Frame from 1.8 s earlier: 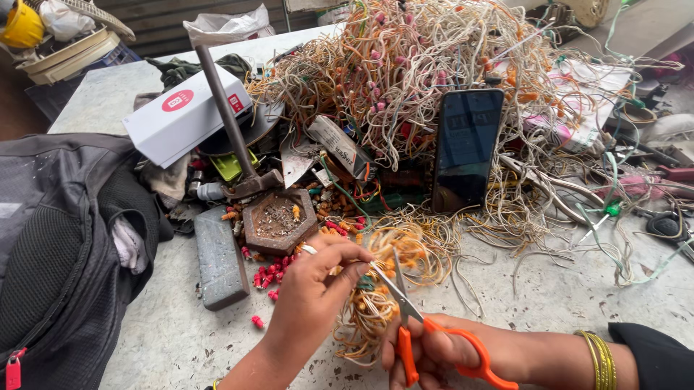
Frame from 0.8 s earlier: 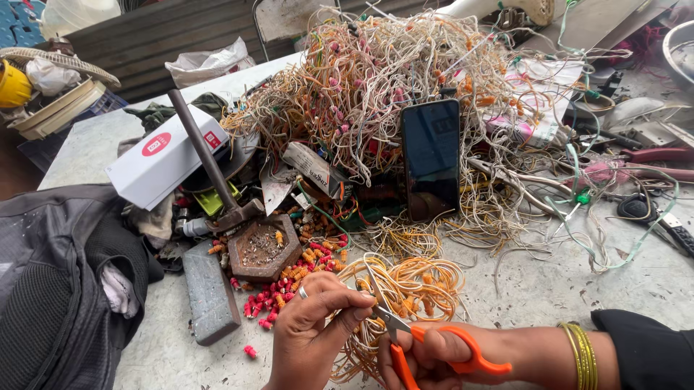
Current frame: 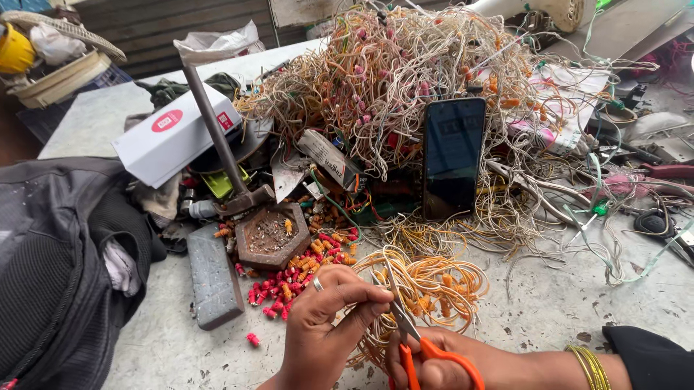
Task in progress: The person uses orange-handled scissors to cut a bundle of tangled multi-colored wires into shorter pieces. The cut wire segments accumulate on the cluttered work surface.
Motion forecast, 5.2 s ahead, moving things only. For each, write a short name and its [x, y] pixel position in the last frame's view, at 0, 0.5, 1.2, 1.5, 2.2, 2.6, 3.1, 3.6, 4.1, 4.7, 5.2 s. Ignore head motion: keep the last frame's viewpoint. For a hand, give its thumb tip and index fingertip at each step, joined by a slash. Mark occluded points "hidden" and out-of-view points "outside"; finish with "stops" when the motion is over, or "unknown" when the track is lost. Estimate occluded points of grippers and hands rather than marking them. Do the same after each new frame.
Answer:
orange-handled scissors: [412, 336] [414, 335] [453, 290] [454, 278] [450, 269] [438, 273] [408, 347] [412, 338] [415, 343] stops
small bundle of orange and white wires: [414, 295] [423, 295] [382, 313] [394, 296] [385, 312] [377, 315] [397, 303] [406, 304] [410, 300] stops
left hand: [384, 309]/[384, 297] [390, 309]/[388, 296] [336, 274]/[347, 264] [399, 342]/[408, 316] [376, 307]/[368, 303] [363, 279]/[361, 279] [356, 289]/[360, 280] [371, 312]/[375, 298] [382, 326]/[390, 312] [381, 325]/[387, 306] [379, 318]/[385, 302]
right hand: [438, 375]/[410, 384] [442, 357]/[399, 385] [454, 294]/[432, 314] [457, 284]/[431, 300] [434, 276]/[408, 265] [418, 292]/[400, 273] [416, 342]/outside [441, 324]/outside [451, 338]/outside [442, 337]/outside [415, 341]/[408, 389]

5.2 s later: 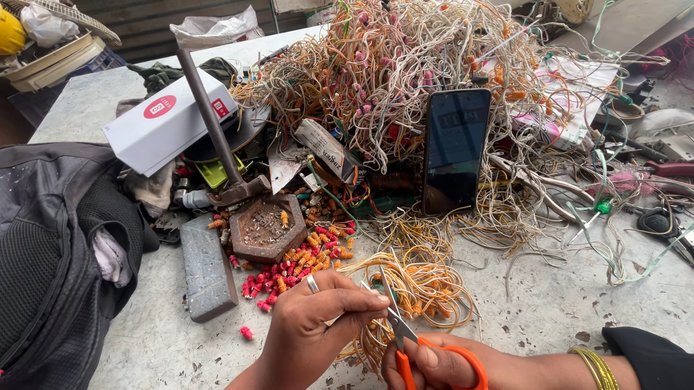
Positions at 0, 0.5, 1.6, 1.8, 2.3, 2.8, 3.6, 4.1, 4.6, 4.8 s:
orange-handled scissors: [410, 341] [419, 314] [459, 267] [466, 260] [467, 265] [458, 296] [410, 320] [408, 326] [412, 327] [410, 319]
small bundle of orange and white wires: [408, 296] [372, 300] [374, 297] [387, 293] [398, 291] [374, 296] [387, 297] [407, 296] [404, 295] [404, 290]
left hand: [374, 316]/[381, 299] [337, 274]/[337, 267] [362, 296]/[365, 264] [389, 317]/[389, 291] [389, 305]/[390, 282] [360, 272]/[362, 261] [362, 275]/[359, 265] [382, 301]/[381, 289] stops
right hand: [411, 340]/[402, 387] [417, 331]/[415, 356] [481, 275]/[424, 287] [484, 265]/[429, 273] [459, 281]/[418, 252] [449, 334]/[403, 289] [428, 303]/[397, 369] [431, 333]/[394, 372] [398, 328]/[398, 374] [450, 311]/[395, 366]

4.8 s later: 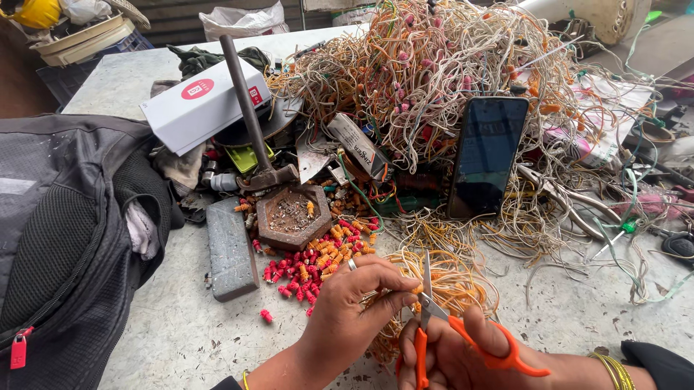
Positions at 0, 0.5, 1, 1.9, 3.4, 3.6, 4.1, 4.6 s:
orange-handled scissors: [436, 316] [444, 317] [466, 290] [437, 321] [442, 326] [441, 328] [439, 339] [434, 347]
small bundle of orange and white wires: [432, 287] [413, 296] [404, 299] [415, 288] [445, 284] [445, 284] [444, 286] [439, 289]
left hand: [409, 298]/[411, 286] [403, 279]/[402, 270] [377, 298]/[392, 291] [384, 280]/[380, 265] [405, 304]/[405, 285] [410, 307]/[406, 288] [403, 303]/[406, 285] [407, 310]/[408, 290]
right hand: [480, 310]/[417, 361] [448, 326]/[444, 352] [478, 296]/[444, 318] [437, 338]/[422, 356] [483, 325]/[410, 369] [475, 334]/[411, 381] [460, 369]/[431, 383] [422, 389]/[422, 380]

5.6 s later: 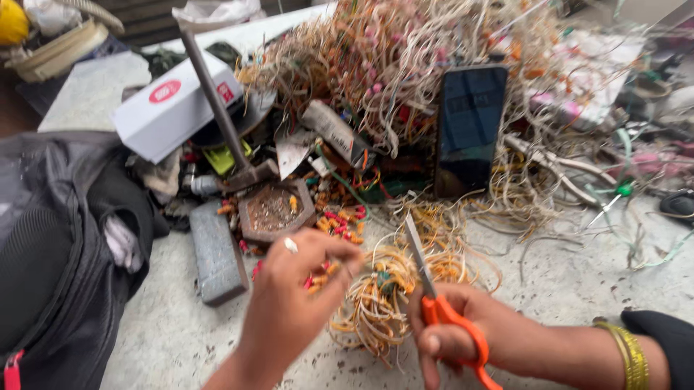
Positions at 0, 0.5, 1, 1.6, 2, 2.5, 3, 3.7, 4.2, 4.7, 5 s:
orange-handled scissors: [434, 301] [462, 253] [479, 236] [470, 254] [487, 263] [422, 322] [421, 326] [420, 316] [419, 318] [445, 283] [515, 229]
small bundle of orange and white wires: [393, 290] [382, 285] [400, 274] [394, 254] [395, 259] [413, 266] [429, 268] [454, 265] [451, 269] [414, 272] [414, 272]
left hand: [353, 266]/[352, 260] [404, 372]/[402, 331] [385, 306]/[394, 269] [373, 280]/[385, 252] [364, 257]/[357, 248] [360, 256]/[363, 247] [374, 281]/[380, 269] [382, 291]/[390, 280] [381, 290]/[391, 279] [316, 241]/[318, 235] [364, 268]/[362, 233]
right hand: [425, 341]/[429, 336] [458, 263]/[437, 278] [470, 244]/[442, 248] [445, 284]/[421, 234] [459, 298]/[425, 241] [453, 353]/[399, 369] [453, 358]/[404, 373] [439, 349]/[393, 351] [422, 362]/[430, 355] [443, 326]/[429, 321] [510, 269]/[452, 232]

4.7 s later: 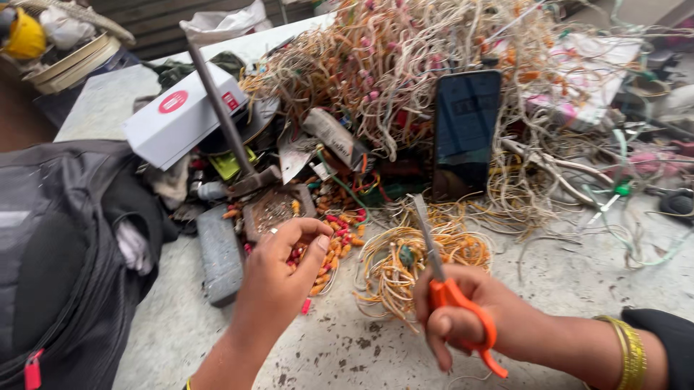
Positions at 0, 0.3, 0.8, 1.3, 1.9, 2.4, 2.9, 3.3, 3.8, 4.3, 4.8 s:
orange-handled scissors: [441, 284] [504, 229] [524, 213] [499, 223] [468, 237] [458, 255] [420, 317] [416, 310] [420, 306] [426, 311] [423, 313]
small bundle of orange and white wires: [415, 265] [415, 265] [415, 265] [431, 264] [424, 262] [393, 257] [422, 269] [439, 260] [453, 251] [444, 247] [437, 246]
left hand: [319, 245]/[321, 239] [364, 270]/[361, 236] [446, 307]/[436, 257] [427, 288]/[430, 265] [405, 276]/[402, 260] [365, 236]/[371, 237] [378, 245]/[383, 234] [379, 264]/[385, 250] [404, 290]/[394, 268] [402, 292]/[397, 275] [397, 288]/[395, 271]
right hand: [439, 324]/[428, 321] [497, 267]/[446, 234] [490, 239]/[461, 200] [466, 247]/[442, 214] [444, 268]/[425, 226] [427, 301]/[411, 241] [420, 323]/[384, 352] [426, 328]/[386, 350] [407, 331]/[392, 318] [415, 350]/[404, 319] [410, 351]/[411, 335]

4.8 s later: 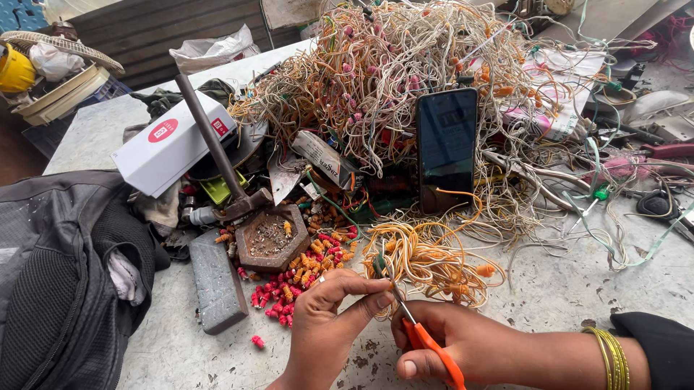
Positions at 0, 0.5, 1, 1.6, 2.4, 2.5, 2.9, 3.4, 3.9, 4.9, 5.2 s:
orange-handled scissors: [416, 327] [413, 324] [414, 324] [414, 321] [452, 282] [460, 281] [457, 343] [465, 347] [426, 314] [455, 321] [438, 303]
small bundle of orange and white wires: [423, 263] [419, 264] [417, 269] [403, 279] [378, 267] [383, 263] [403, 273] [391, 253] [379, 268] [388, 268] [393, 265]
left hand: [390, 303]/[388, 286] [387, 301]/[385, 283] [390, 302]/[388, 287] [348, 289]/[347, 278] [364, 295]/[366, 267] [378, 302]/[379, 273] [397, 305]/[415, 273] [356, 267]/[363, 248] [365, 280]/[354, 232] [377, 291]/[368, 263] [354, 273]/[361, 259]
right hand: [404, 368]/[406, 350] [401, 367]/[416, 359] [405, 357]/[419, 364] [409, 347]/[400, 355] [441, 323]/[411, 289] [446, 325]/[414, 288] [437, 380]/[408, 351] [439, 386]/[412, 355] [413, 366]/[387, 295] [430, 375]/[404, 273] [398, 345]/[394, 249]

